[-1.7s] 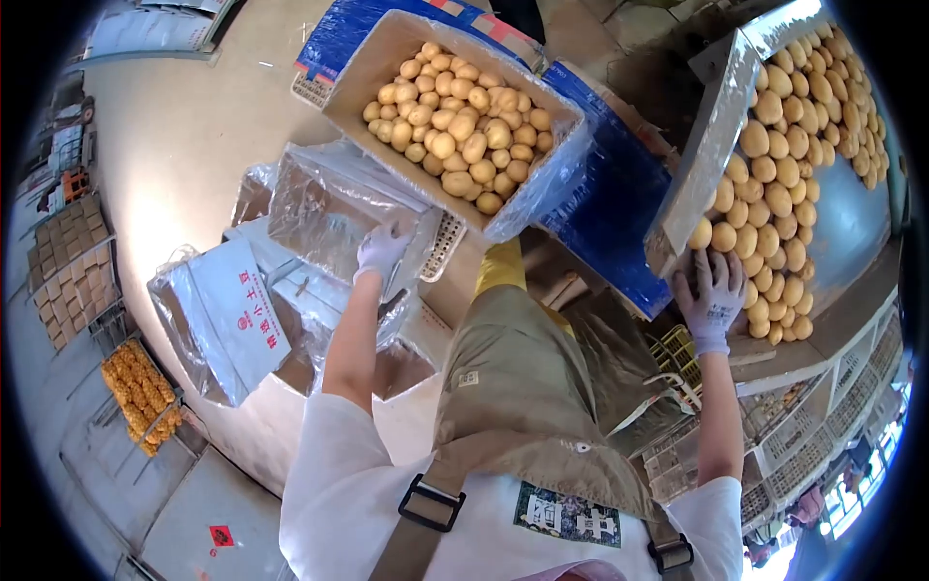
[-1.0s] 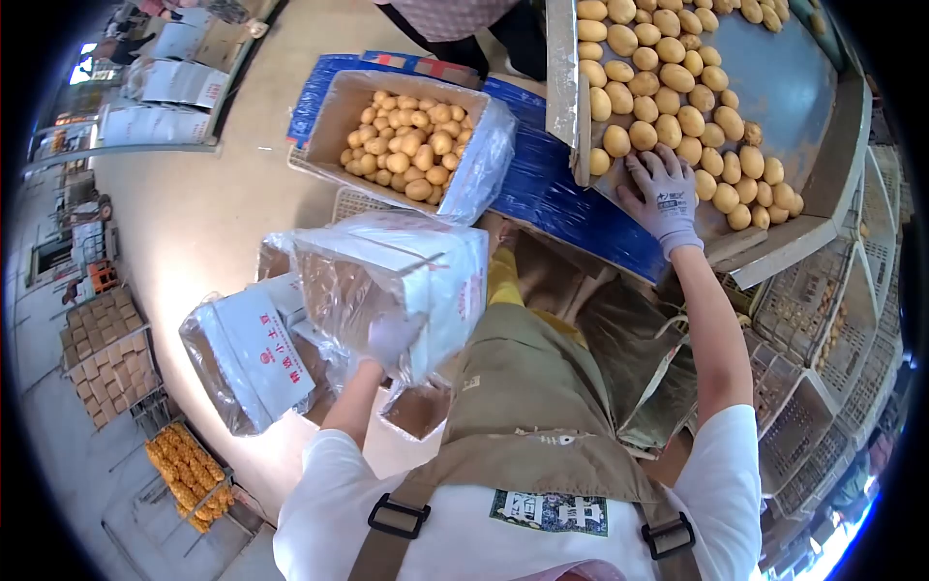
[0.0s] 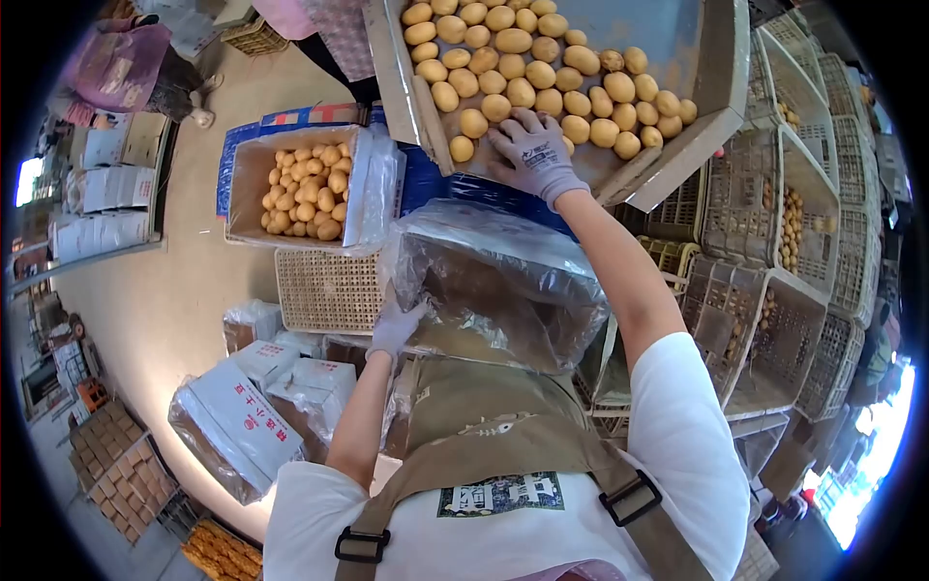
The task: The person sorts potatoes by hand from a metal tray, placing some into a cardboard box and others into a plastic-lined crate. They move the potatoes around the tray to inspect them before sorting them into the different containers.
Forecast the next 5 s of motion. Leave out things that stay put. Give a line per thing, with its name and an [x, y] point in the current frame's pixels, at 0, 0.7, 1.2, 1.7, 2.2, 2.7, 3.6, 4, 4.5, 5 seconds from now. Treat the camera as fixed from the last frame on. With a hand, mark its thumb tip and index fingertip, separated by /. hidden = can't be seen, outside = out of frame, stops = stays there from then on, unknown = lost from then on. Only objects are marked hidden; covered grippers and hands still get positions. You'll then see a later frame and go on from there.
plastic-lined white cardboard box: [496, 283] [490, 237] [494, 236] [527, 245] stops
blemished potato: [611, 61] [611, 61] [611, 61] [595, 96] hidden hidden hidden hidden hidden hidden
brownish potato: hidden hidden outside outside outside outside [571, 13] [588, 22] hidden hidden
left hand: [416, 301]/[388, 280] [405, 190]/[400, 191] [463, 195]/[471, 201] [467, 141]/[526, 177] [474, 136]/[536, 146] [471, 143]/[529, 140] [468, 139]/[518, 149] [468, 140]/[519, 152] [472, 140]/[527, 154] [455, 138]/[515, 148]
right hand: [496, 163]/[496, 133] [497, 159]/[493, 128] [500, 143]/[497, 119] [597, 109]/[602, 83] [712, 140]/[719, 114] [658, 80]/[669, 69] [568, 24]/[589, 3] [585, 41]/[597, 14] [667, 232]/[684, 209] [574, 66]/[582, 61]

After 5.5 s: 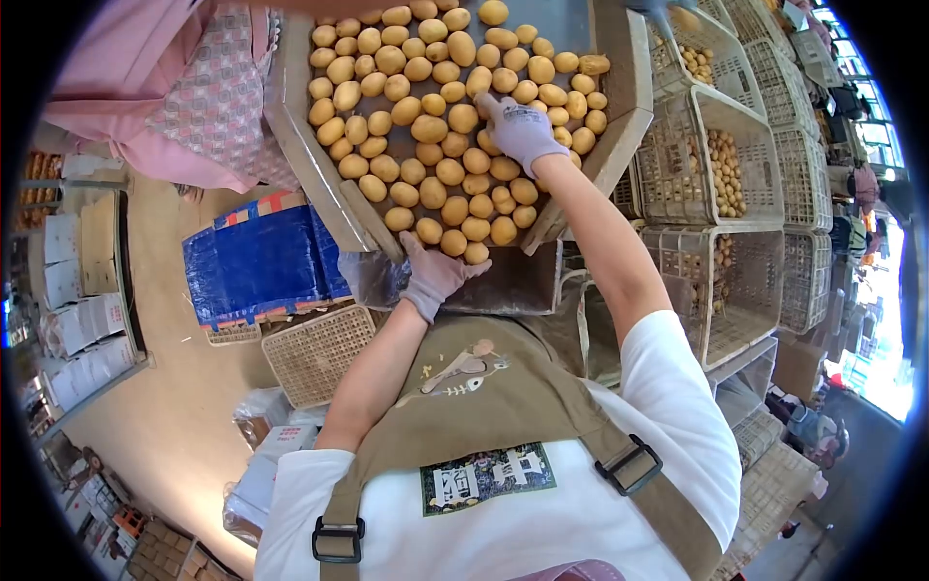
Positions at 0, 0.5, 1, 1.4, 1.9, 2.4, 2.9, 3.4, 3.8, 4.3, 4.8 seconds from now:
yellow potato: hidden hidden hidden hidden hidden hidden hidden hidden hidden [544, 112] [638, 48]
right hand: [495, 123]/[483, 102] [630, 131]/[620, 109] [554, 124]/[550, 104] [619, 108]/[610, 96] [559, 73]/[558, 51] [541, 78]/[531, 61] [546, 90]/[530, 71] [642, 115]/[637, 94] [552, 123]/[546, 103] [537, 134]/[540, 105] [609, 82]/[625, 65]

